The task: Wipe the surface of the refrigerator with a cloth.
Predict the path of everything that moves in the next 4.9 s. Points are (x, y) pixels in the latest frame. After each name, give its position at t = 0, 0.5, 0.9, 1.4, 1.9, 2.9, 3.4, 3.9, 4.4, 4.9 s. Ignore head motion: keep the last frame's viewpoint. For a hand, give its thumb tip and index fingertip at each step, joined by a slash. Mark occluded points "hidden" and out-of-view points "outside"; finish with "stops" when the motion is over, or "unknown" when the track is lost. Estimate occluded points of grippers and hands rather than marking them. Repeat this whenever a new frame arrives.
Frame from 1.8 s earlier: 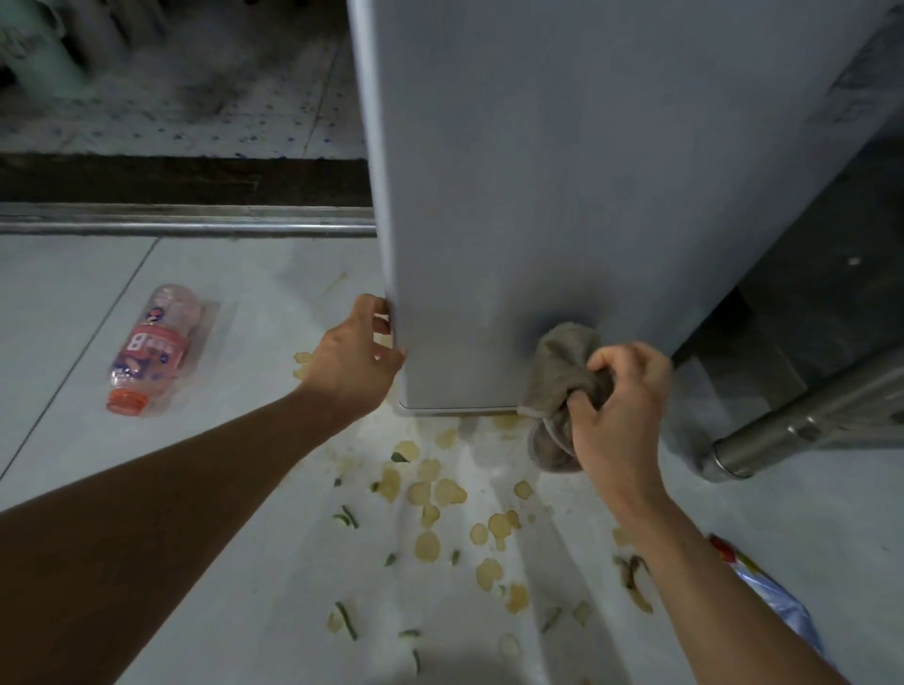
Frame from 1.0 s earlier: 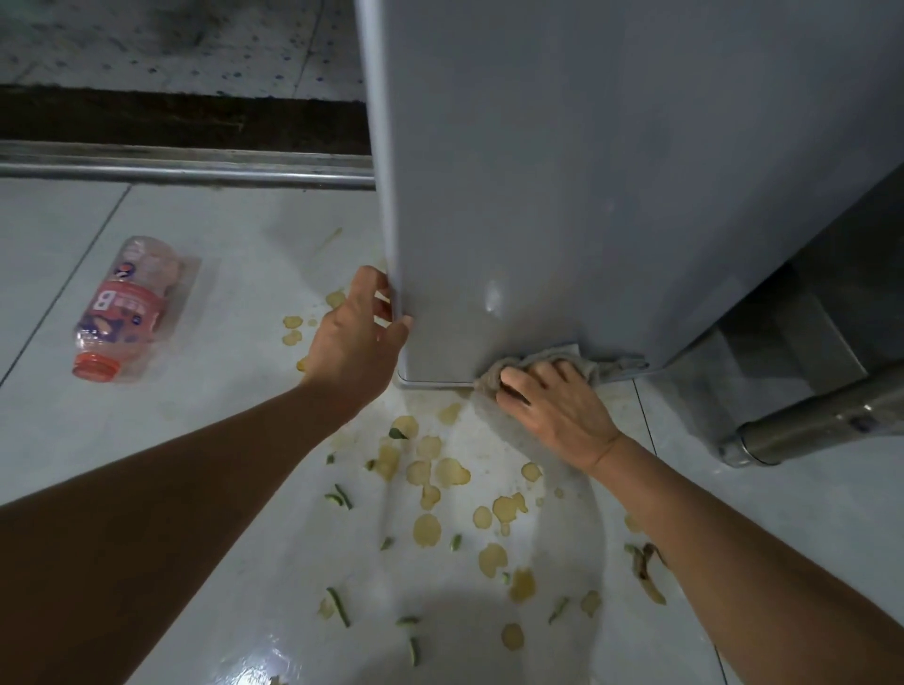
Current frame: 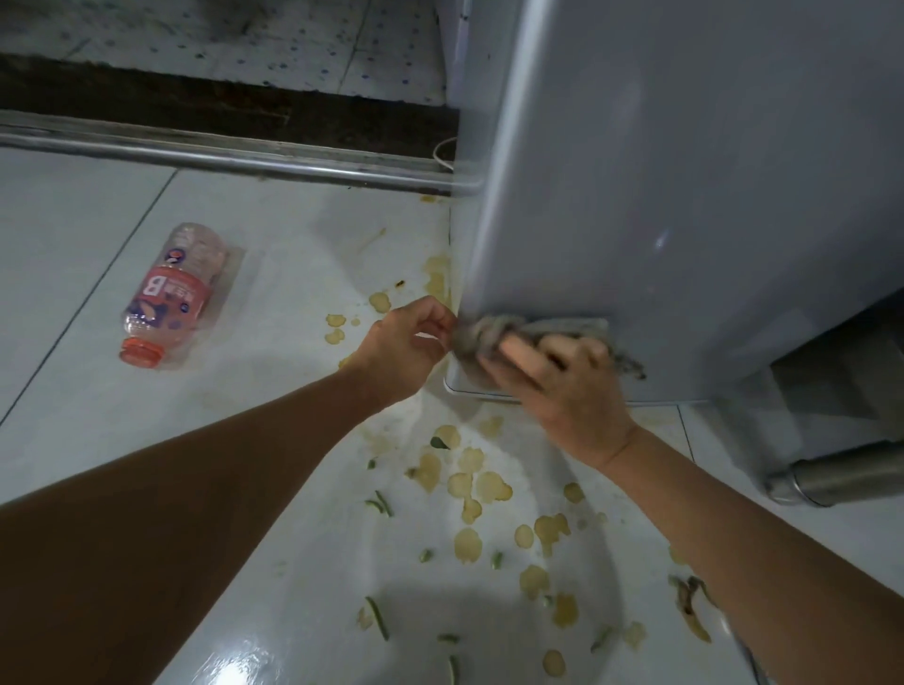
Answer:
gray-brown cleaning cloth: (534, 339) (520, 271) (489, 373) (533, 392) (511, 387) (725, 415) (737, 418) (722, 404) (715, 406) (824, 341)
left hand: (443, 342)/(457, 337) (387, 359)/(427, 338) (382, 368)/(415, 350) (436, 363)/(455, 338) (471, 361)/(453, 340) (469, 358)/(456, 332) (472, 348)/(446, 333) (665, 368)/(712, 345) outside outside
right hand: (525, 356)/(482, 336) (503, 286)/(475, 258) (467, 402)/(441, 377) (524, 433)/(493, 398) (490, 416)/(451, 383) (709, 454)/(694, 411) (728, 441)/(745, 407) (722, 390)/(744, 362) (726, 383)/(735, 359) (859, 314)/(841, 282)

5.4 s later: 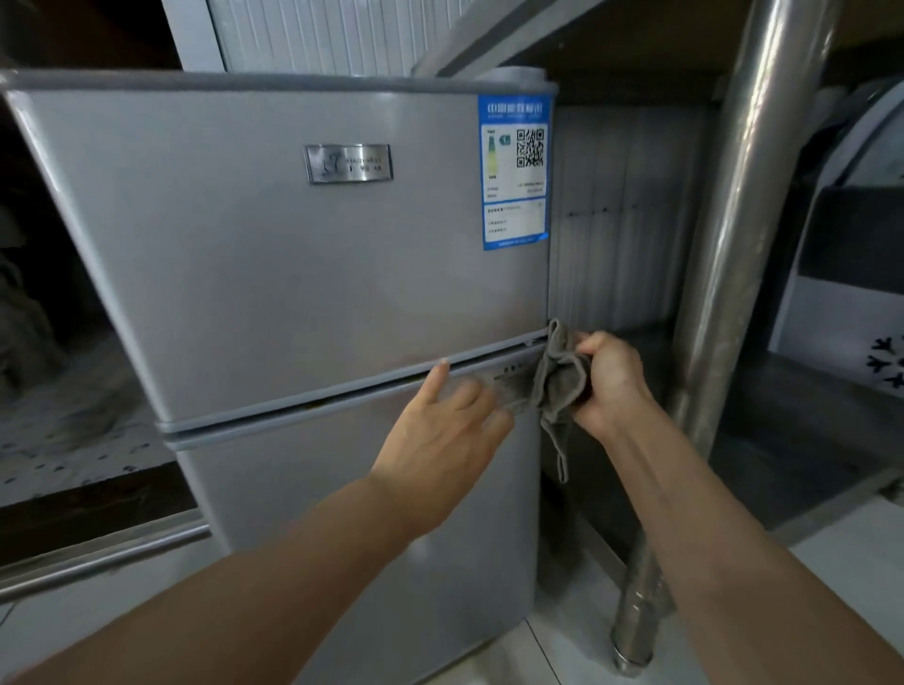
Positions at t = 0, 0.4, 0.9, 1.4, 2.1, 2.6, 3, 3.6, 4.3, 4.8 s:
gray-brown cleaning cloth: (558, 384) (547, 356) (550, 268) (541, 151) (495, 81) outside outside outside (312, 96) (255, 93)
left hand: (473, 424)/(505, 395) (456, 335)/(494, 293) (417, 203)/(452, 74) (413, 205)/(448, 86) (336, 96)/outside outside outside outside (163, 87)/(225, 94) (170, 97)/(227, 104)
right hand: (567, 353)/(548, 341) (551, 331)/(545, 317) (546, 247)/(557, 215) (550, 117)/(566, 101) (480, 58)/(494, 26) outside outside outside (277, 103)/(331, 98) (212, 99)/(263, 100)

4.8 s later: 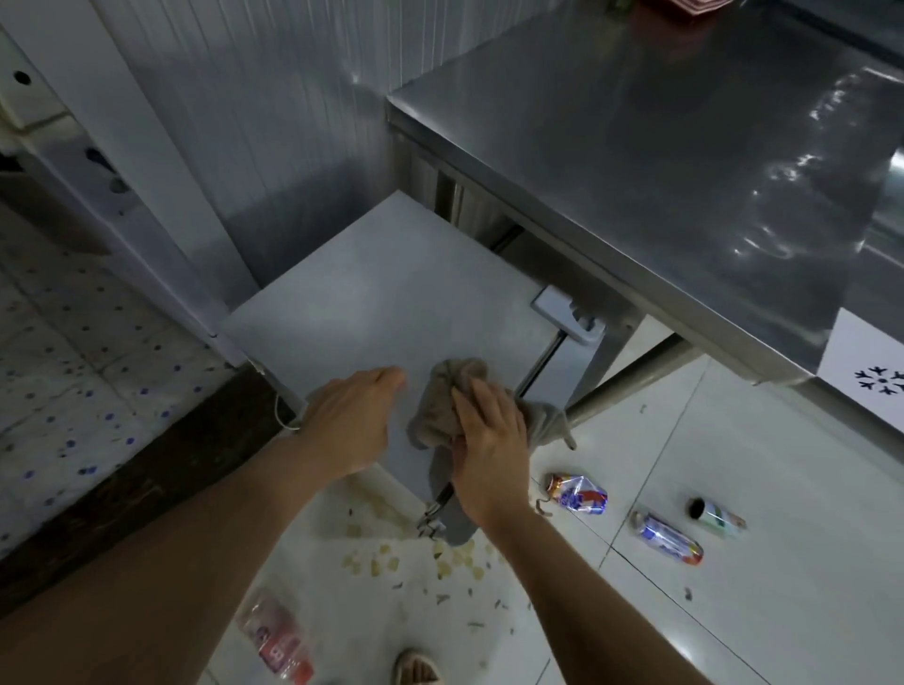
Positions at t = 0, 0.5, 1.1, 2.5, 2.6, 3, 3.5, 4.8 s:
gray-brown cleaning cloth: (463, 404) (486, 385) (416, 424) (301, 371) (321, 393) (446, 483) (455, 486) (400, 495)
left hand: (377, 408)/(400, 378) (378, 418)/(396, 391) (311, 410)/(337, 371) (225, 372)/(251, 323) (243, 388)/(275, 339) (270, 425)/(308, 379) (294, 422)/(304, 384) (308, 395)/(302, 373)
right hand: (459, 434)/(457, 394) (482, 401)/(476, 360) (423, 456)/(420, 396) (284, 396)/(300, 365) (308, 417)/(323, 385) (431, 518)/(447, 471) (445, 510)/(465, 483) (381, 469)/(388, 469)

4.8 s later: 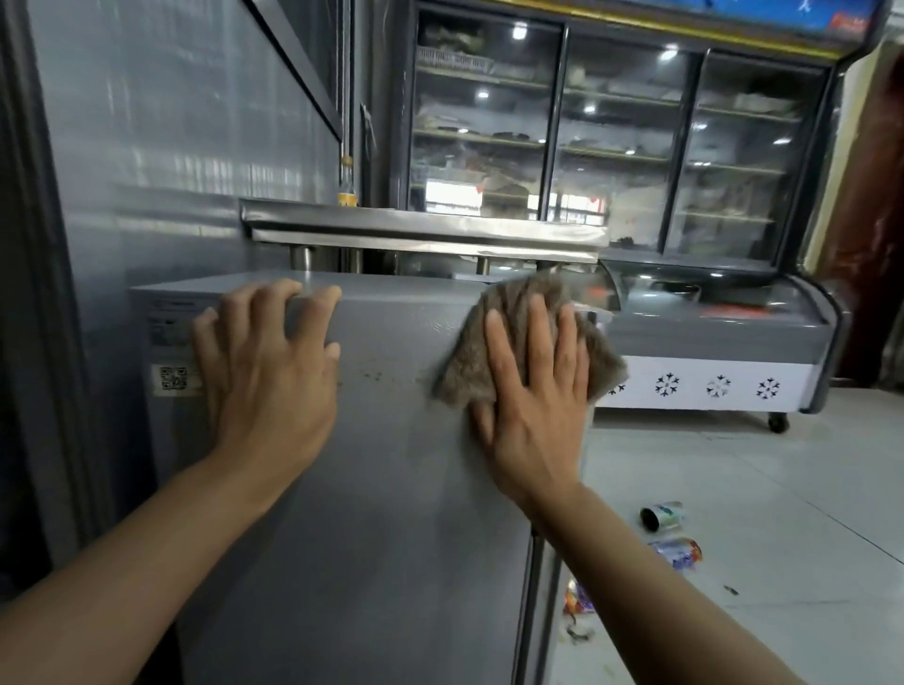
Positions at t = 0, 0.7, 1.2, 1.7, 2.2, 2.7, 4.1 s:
gray-brown cleaning cloth: (525, 343) (395, 373) (318, 342) (229, 332) (187, 322) (232, 552) (483, 451)
left hand: (323, 351)/(319, 292) (213, 407)/(219, 309) (174, 425)/(158, 323) (147, 439)/(102, 362) (141, 507)/(111, 426) (131, 609)/(126, 532) (356, 594)/(373, 488)
right hand: (474, 378)/(498, 307) (349, 419)/(336, 352) (276, 399)/(258, 328) (207, 385)/(173, 313) (153, 383)/(132, 305) (225, 610)/(164, 571) (474, 486)/(449, 426)

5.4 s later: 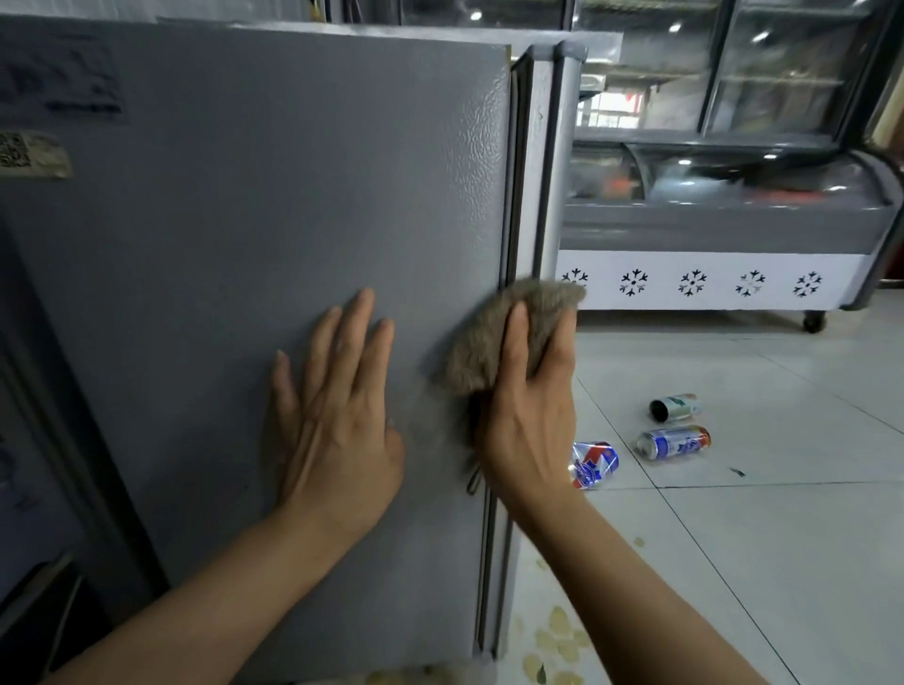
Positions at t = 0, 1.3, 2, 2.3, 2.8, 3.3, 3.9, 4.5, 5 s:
gray-brown cleaning cloth: (508, 333) (373, 426) (260, 391) (242, 523) (184, 525) (246, 544) (325, 546) (395, 553) (456, 502)
left hand: (384, 435)/(384, 324) (237, 534)/(250, 428) (147, 506)/(92, 424) (139, 515)/(106, 429) (130, 585)/(129, 525) (145, 598)/(150, 533) (180, 590)/(160, 528) (191, 585)/(168, 526) (203, 581)/(165, 524)
right hand: (498, 346)/(533, 294) (363, 455)/(327, 409) (247, 432)/(206, 377) (254, 547)/(199, 516) (180, 562)/(132, 535) (254, 576)/(183, 561) (342, 571)/(275, 552) (418, 576)/(347, 561) (451, 546)/(419, 494)

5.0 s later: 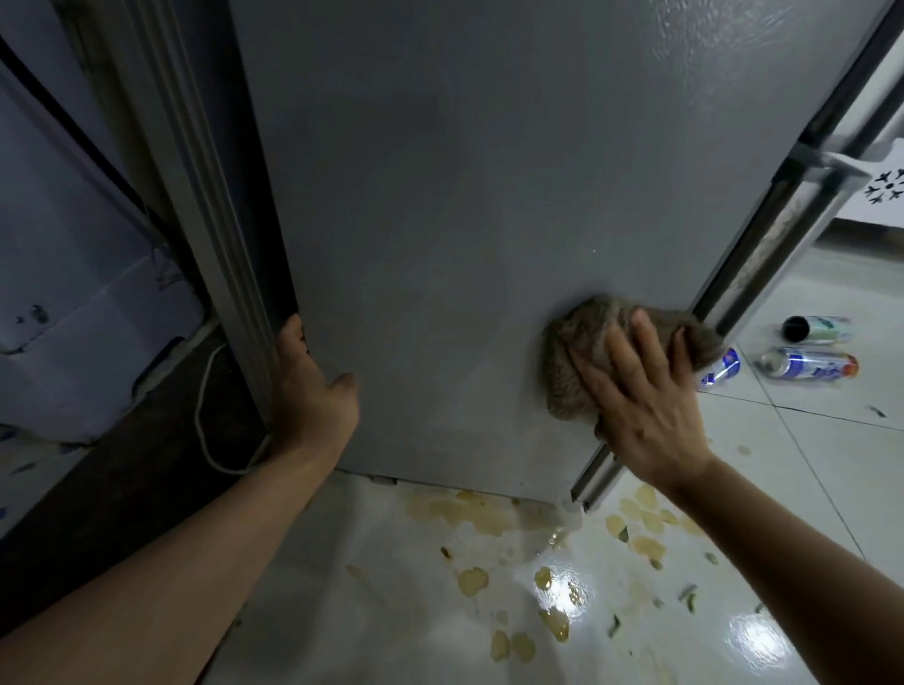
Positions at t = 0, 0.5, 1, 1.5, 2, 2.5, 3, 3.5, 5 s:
gray-brown cleaning cloth: (619, 353) (650, 344) (621, 380) (551, 458) (470, 455) (387, 425) (350, 409) (358, 439) (525, 483)
left hand: (346, 370)/(311, 309) (346, 369)/(305, 309) (345, 372)/(303, 306) (355, 410)/(313, 343) (324, 417)/(307, 356) (312, 437)/(321, 389) (287, 446)/(302, 404) (303, 446)/(309, 414) (354, 435)/(328, 394)
right hand: (596, 398)/(579, 336) (608, 382)/(629, 315) (602, 416)/(590, 361) (574, 480)/(520, 450) (495, 480)/(430, 458) (396, 449)/(346, 426) (356, 434)/(310, 405) (372, 463)/(322, 436) (561, 494)/(492, 504)

